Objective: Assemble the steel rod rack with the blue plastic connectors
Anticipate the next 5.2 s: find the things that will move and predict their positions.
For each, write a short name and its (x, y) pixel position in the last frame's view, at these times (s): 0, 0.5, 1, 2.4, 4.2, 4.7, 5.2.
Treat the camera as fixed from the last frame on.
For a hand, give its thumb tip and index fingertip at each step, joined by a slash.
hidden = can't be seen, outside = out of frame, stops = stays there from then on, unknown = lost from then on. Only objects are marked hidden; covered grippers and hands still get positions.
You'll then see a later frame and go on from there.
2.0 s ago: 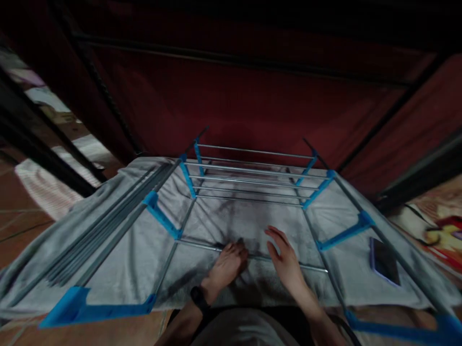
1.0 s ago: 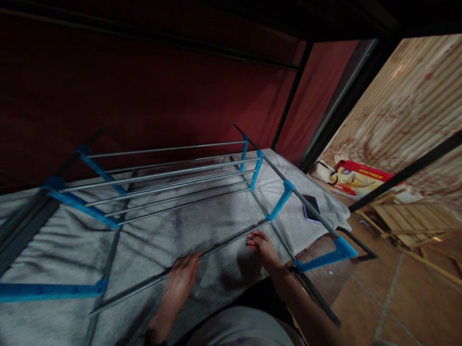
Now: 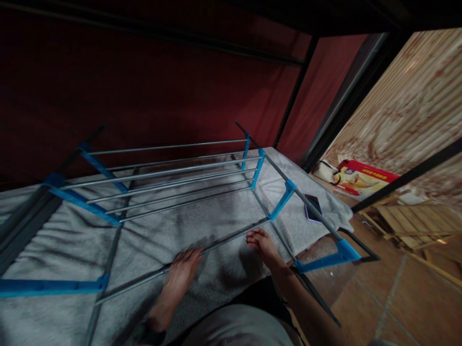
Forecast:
steel rod rack with blue connectors: (193, 193) (193, 193) (193, 193) (197, 204) stops
left hand: (199, 257)/(203, 252) (200, 255)/(205, 250) (200, 257)/(206, 252) (106, 299)/(108, 288) unknown
right hand: (251, 234)/(254, 233) (252, 233)/(254, 233) (259, 237)/(256, 233) (238, 243)/(234, 236) (268, 225)/(271, 214) unknown

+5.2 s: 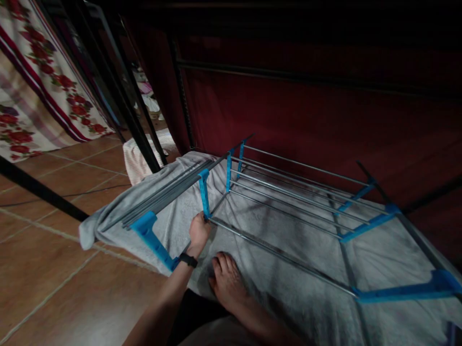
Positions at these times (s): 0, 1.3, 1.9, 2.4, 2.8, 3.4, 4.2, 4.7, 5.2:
steel rod rack with blue connectors: (279, 211) (279, 212) (280, 213) (278, 208) (276, 206) (277, 206) (280, 204) (278, 202) (278, 200)

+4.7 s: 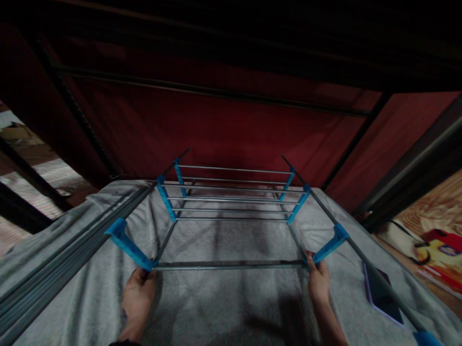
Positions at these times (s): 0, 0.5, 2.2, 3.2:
left hand: (154, 271)/(153, 267) (154, 268)/(154, 264) (159, 264)/(155, 273) (158, 263)/(155, 269)
right hand: (309, 255)/(308, 251) (307, 252)/(306, 248) (310, 275)/(311, 262) (310, 277)/(311, 263)

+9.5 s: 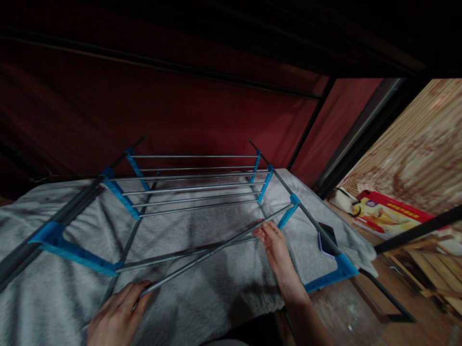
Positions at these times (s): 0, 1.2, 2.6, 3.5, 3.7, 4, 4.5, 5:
steel rod rack with blue connectors: (203, 205) (203, 205) (202, 213) (202, 214) (201, 211) (201, 211) stops
steel rod: (220, 248) (208, 226) (213, 221) (210, 226) (214, 224) stops
left hand: (149, 295)/(149, 288) (170, 240)/(167, 240) (55, 231)/(60, 224) (37, 234)/(69, 223) (28, 240)/(66, 224) (10, 252)/(63, 224) (43, 252)/(66, 235) (72, 247)/(75, 242)
right hand: (264, 224)/(265, 227) (223, 237)/(214, 224) (223, 227)/(209, 221) (125, 253)/(107, 245) (74, 255)/(73, 252) (66, 251)/(70, 249) (73, 249)/(78, 249) (71, 250)/(77, 248)

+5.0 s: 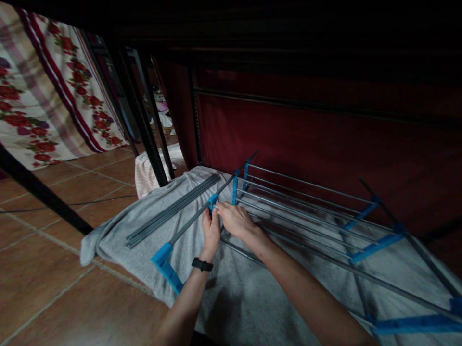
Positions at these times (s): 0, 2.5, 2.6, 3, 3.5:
steel rod: (307, 250) (294, 238) (295, 239) (297, 241) (301, 245)
right hand: (218, 210)/(217, 210) (274, 237)/(275, 235) (275, 237)/(275, 231) (288, 242)/(290, 240) (289, 243)/(291, 244)

